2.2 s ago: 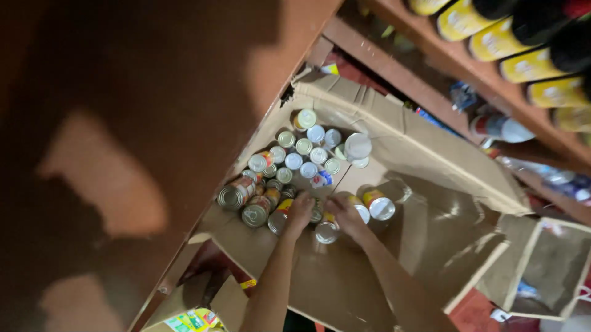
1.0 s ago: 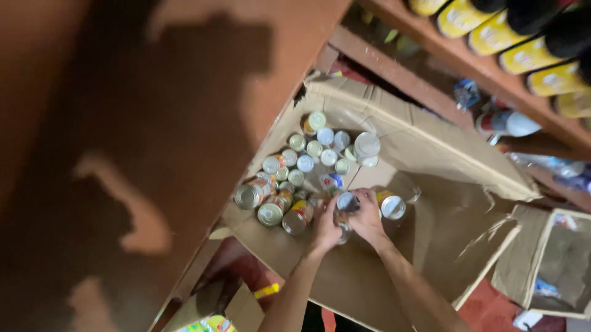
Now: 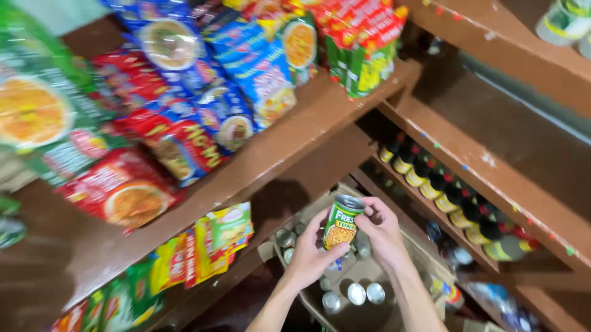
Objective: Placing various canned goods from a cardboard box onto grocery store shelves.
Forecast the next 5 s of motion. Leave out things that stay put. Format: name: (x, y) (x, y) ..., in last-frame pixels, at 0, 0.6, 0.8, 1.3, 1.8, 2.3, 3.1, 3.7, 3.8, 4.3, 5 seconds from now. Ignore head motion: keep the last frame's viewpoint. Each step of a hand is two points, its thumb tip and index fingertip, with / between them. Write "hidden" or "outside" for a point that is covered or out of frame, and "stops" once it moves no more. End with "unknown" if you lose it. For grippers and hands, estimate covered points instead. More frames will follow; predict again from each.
green Fresco tuna can: (343, 222) (179, 246) (103, 274) outside outside outside outside stops
left hand: (347, 248)/(332, 209) (199, 277)/(167, 230) (134, 293)/(89, 256) (29, 284)/outside (20, 279)/outside (14, 279)/outside (134, 284)/(98, 260) (334, 250)/(337, 233) (337, 251)/(340, 237) (336, 255)/(338, 249) (335, 261)/(337, 246)
right hand: (355, 218)/(354, 202) (208, 242)/(197, 205) (132, 273)/(121, 225) (20, 277)/(11, 239) outside outside (143, 258)/(137, 236) (349, 241)/(347, 234) (354, 247)/(353, 241) (353, 255)/(355, 251) (343, 254)/(348, 247)

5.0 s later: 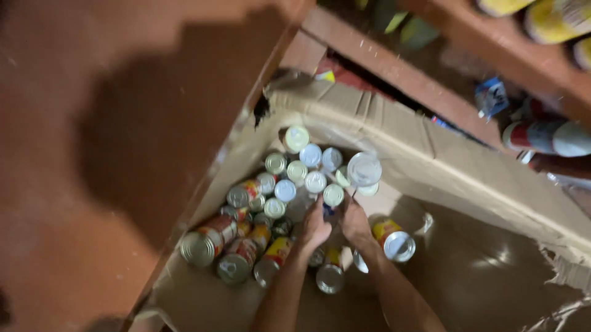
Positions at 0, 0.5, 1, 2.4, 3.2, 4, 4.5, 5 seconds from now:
green Lucky 7 sardines can: (333, 196) (332, 207) outside hidden hidden hidden hidden hidden
left hand: (325, 219)/(321, 190) (327, 239)/(317, 200) outside unknown
right hand: (335, 207)/(342, 188) (340, 206)/(348, 201) outside unknown

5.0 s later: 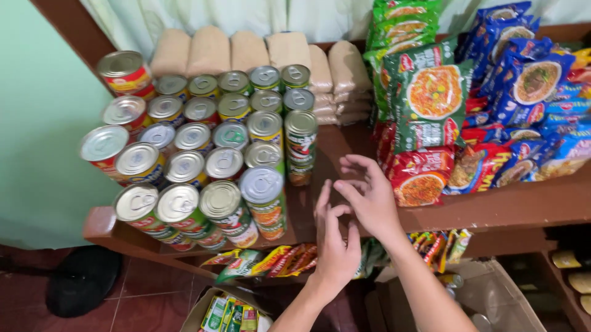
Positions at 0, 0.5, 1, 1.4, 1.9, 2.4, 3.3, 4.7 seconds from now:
red and yellow can: hidden hidden hidden (400, 269) (400, 269) (404, 272) (527, 320) (439, 240)
left hand: (353, 220)/(347, 208) (518, 293)/(532, 261) (504, 325)/(510, 311) (432, 315)/(435, 307) (406, 290)/(403, 280) (400, 292)/(398, 284) (511, 315)/(513, 303) (453, 254)/(433, 214)
right hand: (339, 185)/(348, 158) (551, 268)/(526, 251) outside outside (430, 293)/(430, 288) (416, 279)/(422, 264) (567, 319)/(532, 305) (443, 265)/(445, 231)

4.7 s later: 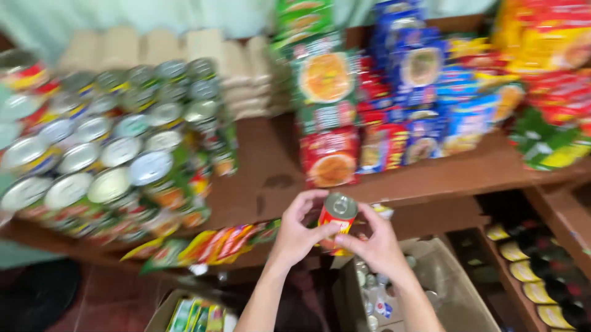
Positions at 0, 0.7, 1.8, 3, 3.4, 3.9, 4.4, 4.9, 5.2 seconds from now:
red and yellow can: (337, 219) (232, 184) (222, 177) (215, 183) stops
red and yellow can: (391, 285) (391, 285) (391, 285) (391, 285) (391, 285) (391, 285) (387, 287) (419, 281) (442, 277)
left hand: (338, 229)/(326, 197) (230, 229)/(208, 200) (237, 225)/(213, 194) (453, 288)/(454, 283) (418, 282)/(419, 278) (383, 291)/(385, 287) (384, 296)/(384, 280) (420, 285)/(419, 269) (450, 280)/(445, 265)
right hand: (335, 241)/(341, 212) (228, 203)/(231, 175) (224, 193)/(226, 168) (469, 261)/(465, 249) (473, 281)/(469, 274) (400, 300)/(401, 299) (387, 287)/(396, 284) (429, 281)/(421, 276) (456, 282)/(449, 274)

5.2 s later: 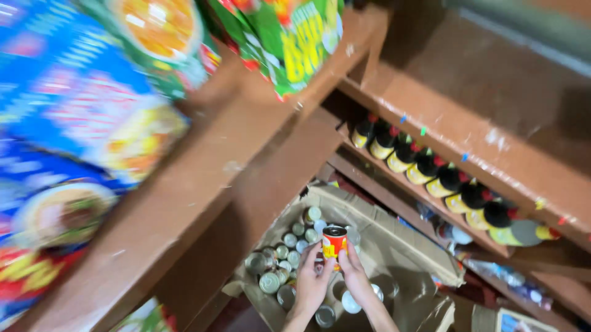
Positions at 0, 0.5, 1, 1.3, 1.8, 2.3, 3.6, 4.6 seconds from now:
red and yellow can: (333, 245) (314, 262) outside outside outside outside outside outside
left hand: (334, 259)/(323, 240) (297, 299)/(287, 267) outside outside outside outside outside outside
right hand: (345, 248)/(339, 235) (326, 280)/(329, 236) outside outside outside outside outside outside

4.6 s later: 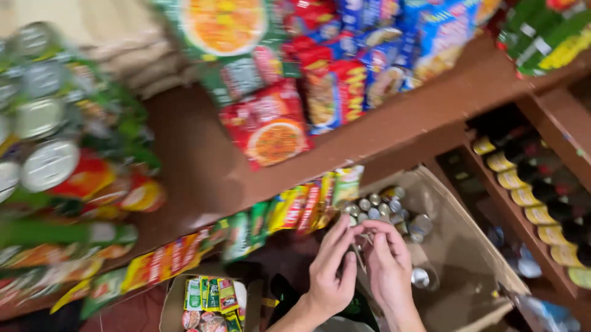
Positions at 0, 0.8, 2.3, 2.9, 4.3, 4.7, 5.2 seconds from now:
green Fresco tuna can: hidden (395, 201) (416, 217) (438, 217) (184, 214) (182, 213) (179, 215)
left hand: (348, 251)/(346, 227) (386, 250)/(387, 242) (419, 209)/(426, 206) (437, 208)/(437, 195) (166, 268)/(149, 248) (171, 265)/(152, 245) (178, 266)/(154, 247)
right hand: (379, 235)/(366, 224) (413, 241)/(412, 237) (412, 233)/(411, 222) (456, 221)/(440, 210) (182, 244)/(180, 210) (182, 238)/(181, 200) (176, 244)/(172, 201)

